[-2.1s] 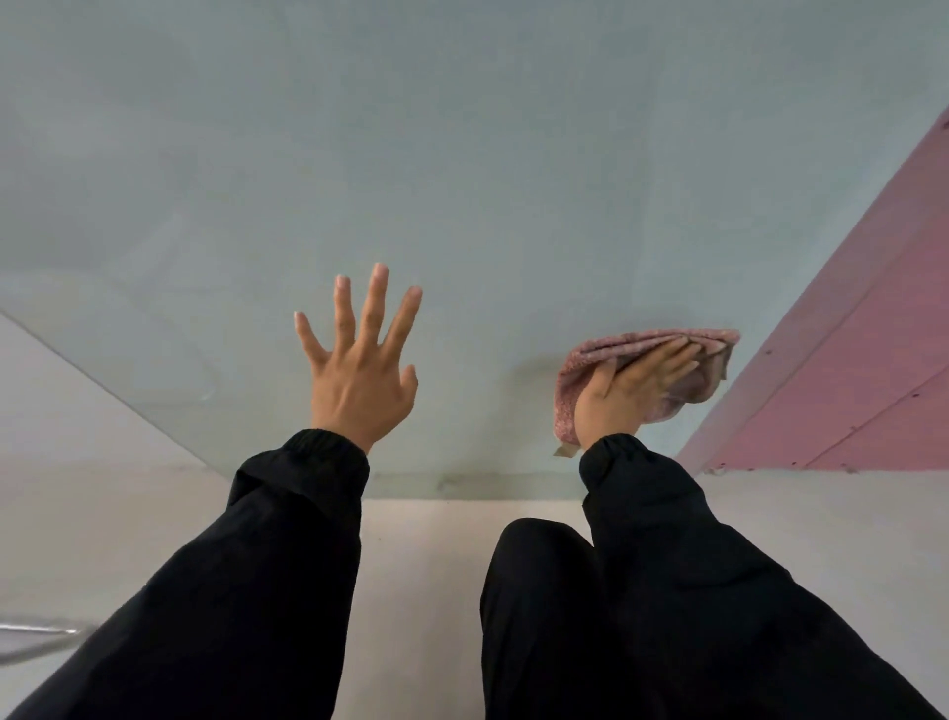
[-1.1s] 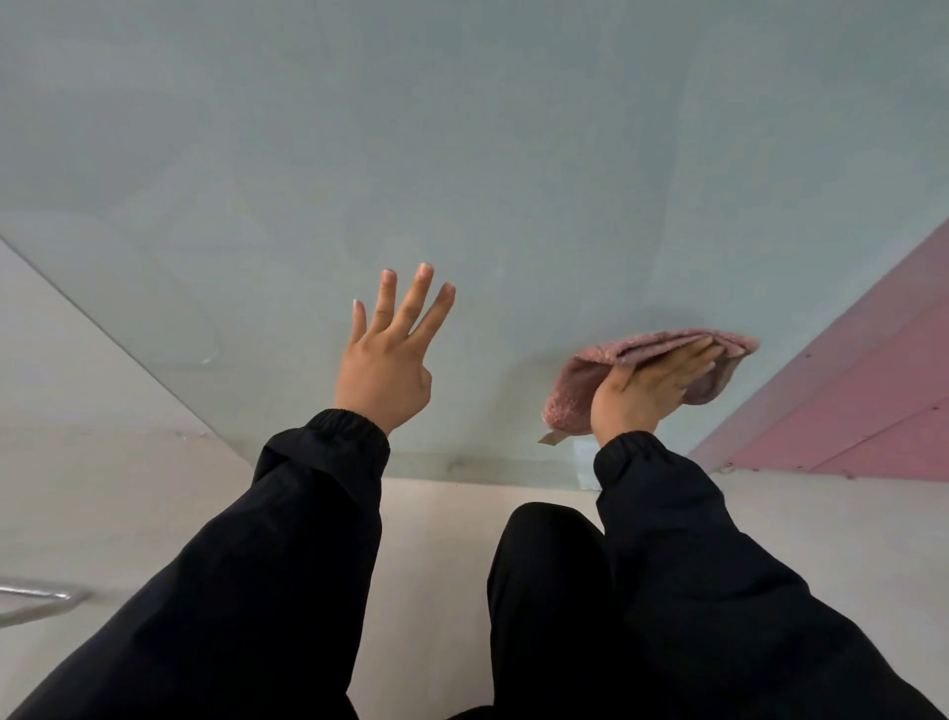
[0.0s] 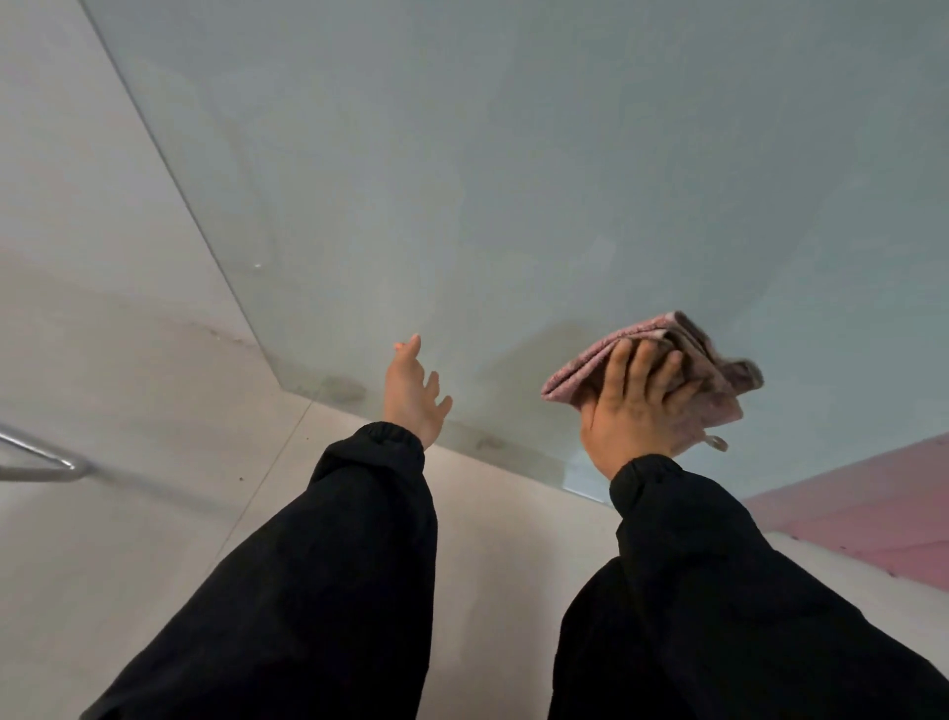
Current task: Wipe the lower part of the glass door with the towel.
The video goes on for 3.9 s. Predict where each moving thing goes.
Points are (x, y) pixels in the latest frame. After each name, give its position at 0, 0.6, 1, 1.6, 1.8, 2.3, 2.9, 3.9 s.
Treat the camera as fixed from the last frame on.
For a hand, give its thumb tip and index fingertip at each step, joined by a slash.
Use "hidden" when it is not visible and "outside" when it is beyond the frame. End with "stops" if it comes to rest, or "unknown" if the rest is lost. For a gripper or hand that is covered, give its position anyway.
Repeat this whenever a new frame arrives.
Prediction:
pink towel: (660, 371) (544, 323) (542, 320) (420, 284) (446, 288) (292, 229) (318, 233) (314, 253)
left hand: (423, 336)/(411, 345) (373, 342)/(405, 342) (371, 344)/(405, 340) (357, 389)/(390, 382) (362, 379)/(402, 375) (375, 356)/(421, 353) (352, 350)/(353, 349) (287, 236)/(254, 253)
right hand: (594, 393)/(630, 342) (520, 358)/(471, 312) (506, 355)/(460, 320) (407, 337)/(356, 313) (446, 332)/(394, 308) (310, 283)/(259, 251) (334, 280)/(301, 255) (286, 190)/(240, 141)

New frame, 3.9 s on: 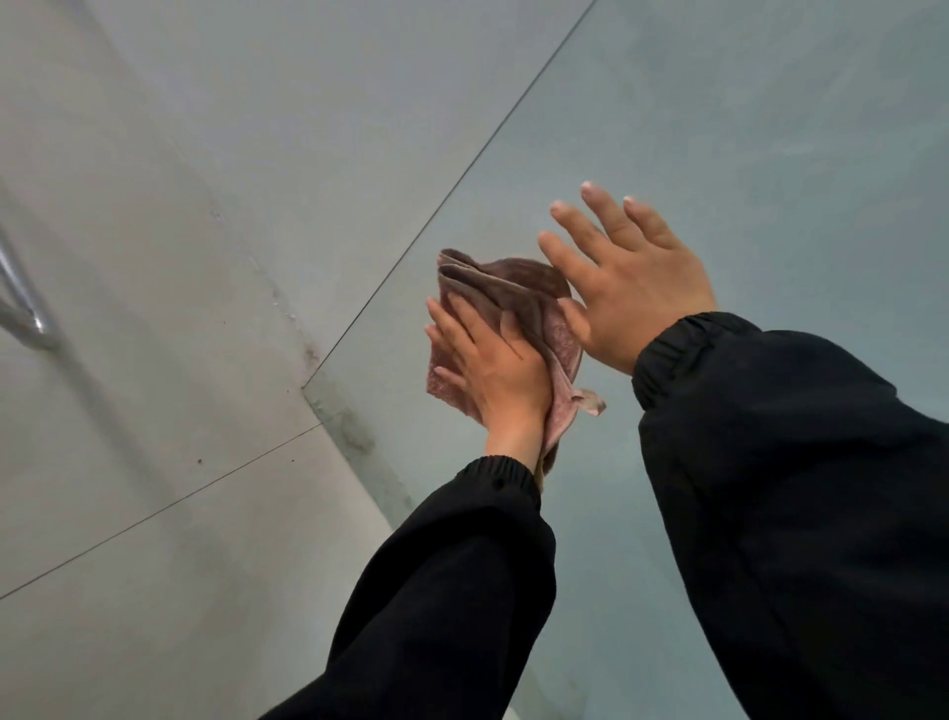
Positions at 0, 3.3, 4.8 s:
pink towel: (507, 338) (519, 479) hidden
left hand: (502, 312)/(450, 297) (562, 495)/(500, 453) unknown
right hand: (561, 292)/(550, 228) (552, 357)/(538, 285) (654, 462)/(632, 406)

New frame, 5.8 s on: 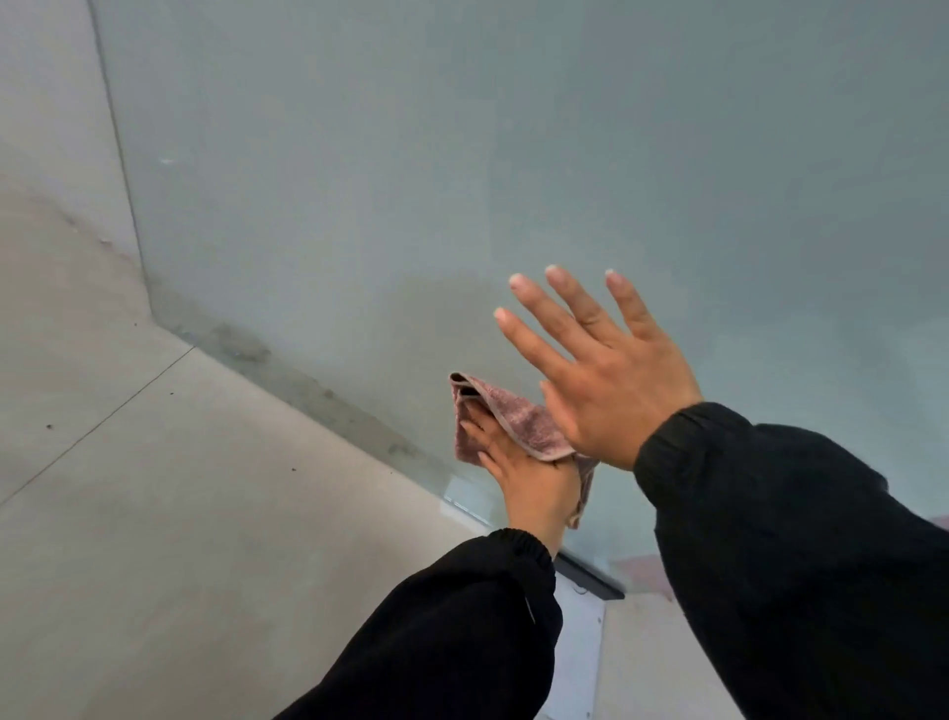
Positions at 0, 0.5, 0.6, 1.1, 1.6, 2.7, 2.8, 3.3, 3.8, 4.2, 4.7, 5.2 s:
pink towel: (516, 430) (516, 431) (516, 436) (554, 462) (566, 438) (607, 479) (618, 493) (693, 540) (703, 553) (688, 568) (685, 544) (709, 558)
left hand: (581, 430)/(472, 405) (570, 446)/(476, 422) (587, 448)/(492, 433) (578, 500)/(580, 460) (547, 469)/(600, 461) (587, 495)/(633, 517) (610, 511)/(638, 522) (689, 585)/(722, 592) (694, 575)/(691, 581) (718, 559)/(699, 557) (762, 497)/(788, 514) (779, 501)/(781, 515)
right hand: (553, 367)/(509, 297) (678, 405)/(650, 358) (675, 404)/(651, 357) (675, 412)/(654, 362) (782, 465)/(830, 427) (794, 504)/(935, 472) (792, 504)/(940, 475) (822, 527)/(912, 489) (714, 656)/(723, 627) (662, 589)/(682, 565) (694, 540)/(702, 560) (717, 554)/(710, 573)

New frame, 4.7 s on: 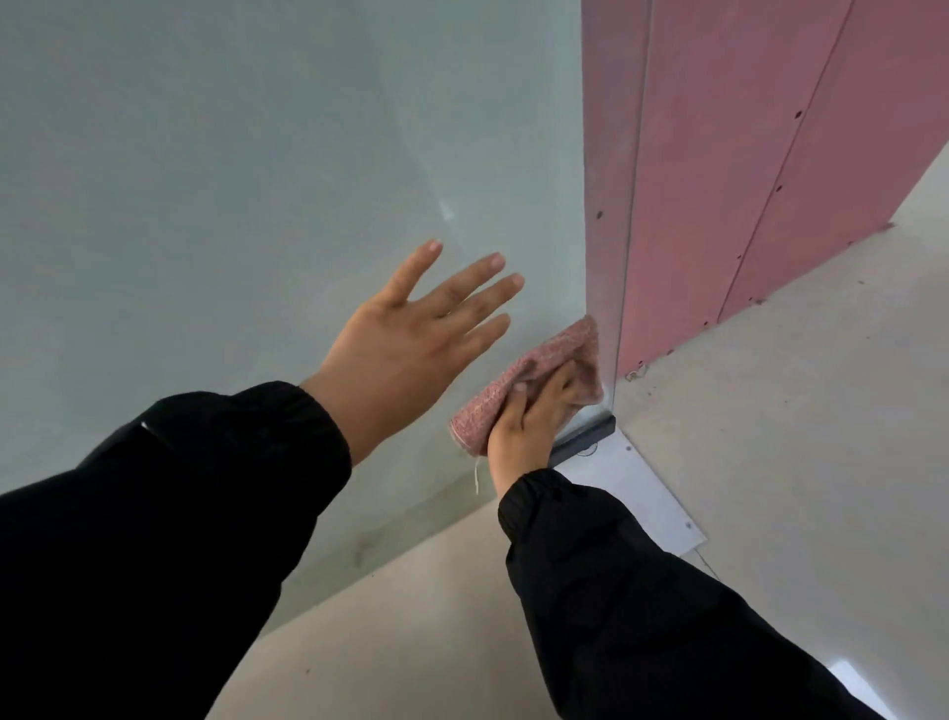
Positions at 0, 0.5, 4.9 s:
pink towel: (531, 380) (559, 364) hidden
left hand: (444, 334)/(491, 304) (440, 329)/(491, 309) (181, 560)/(236, 494)
right hand: (520, 378)/(568, 363) (546, 363)/(586, 361) unknown

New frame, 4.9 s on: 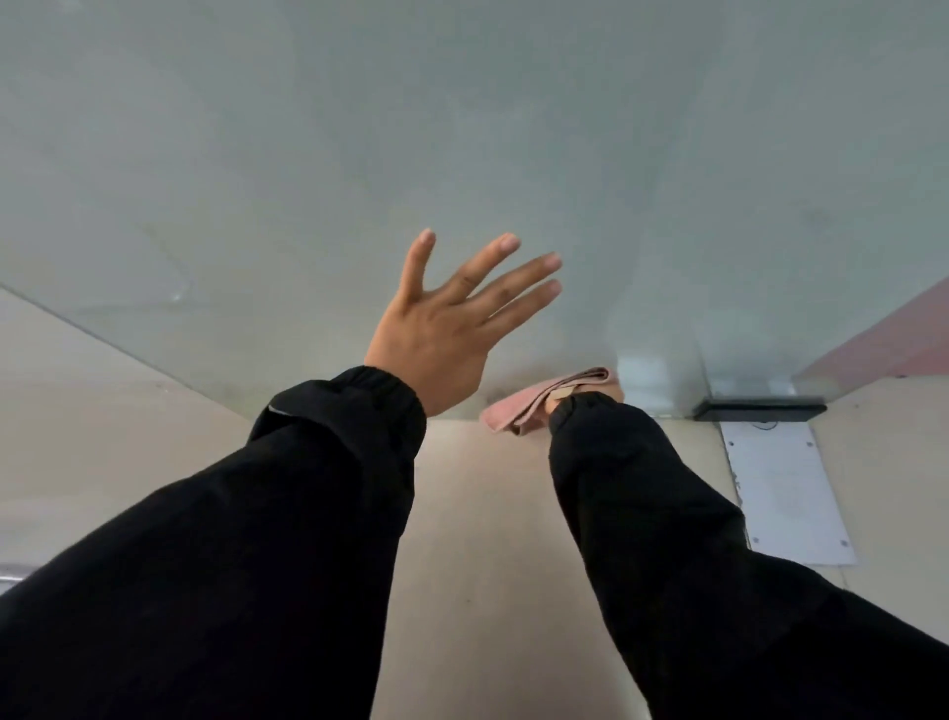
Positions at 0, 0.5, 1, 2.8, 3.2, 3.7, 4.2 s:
pink towel: hidden hidden (459, 406) hidden (341, 406) (327, 406) (341, 396)
left hand: (458, 312)/(554, 275) (430, 331)/(527, 290) (338, 353)/(353, 264) (176, 275)/(17, 254) (202, 391)/(194, 373) (317, 464)/(324, 444) (326, 406)/(332, 401)

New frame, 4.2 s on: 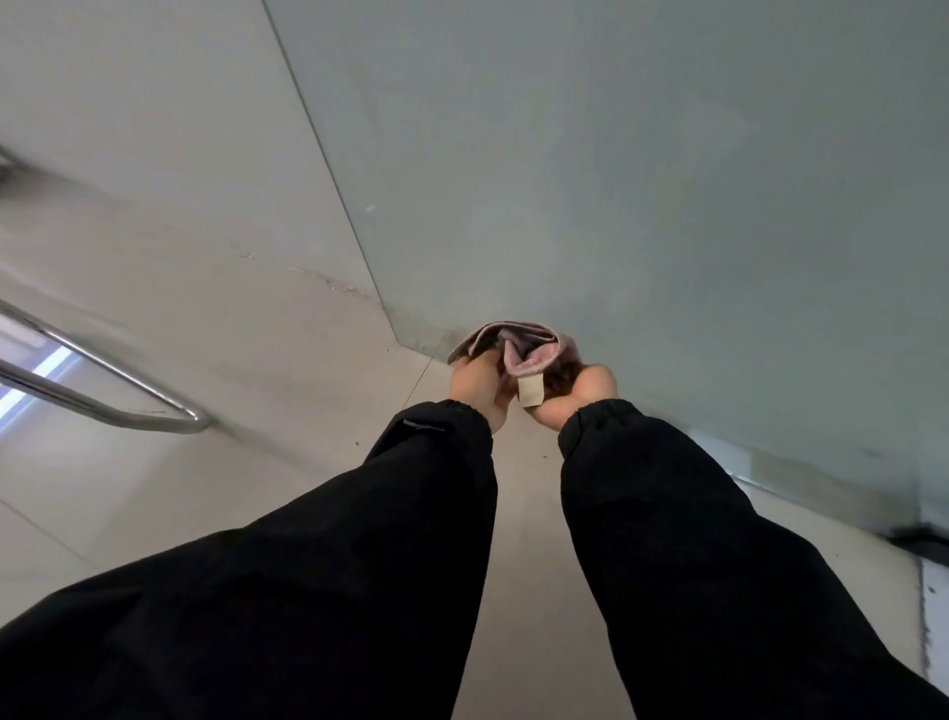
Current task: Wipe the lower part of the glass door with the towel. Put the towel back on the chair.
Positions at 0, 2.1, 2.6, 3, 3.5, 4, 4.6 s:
pink towel: (519, 353) hidden (403, 311) (451, 325) (529, 347) (530, 370) hidden
right hand: (552, 368)/(535, 344) (526, 256)/(469, 223) (525, 256)/(472, 219) (532, 257)/(479, 225) (584, 342)/(568, 325) (610, 419)/(571, 354) unknown

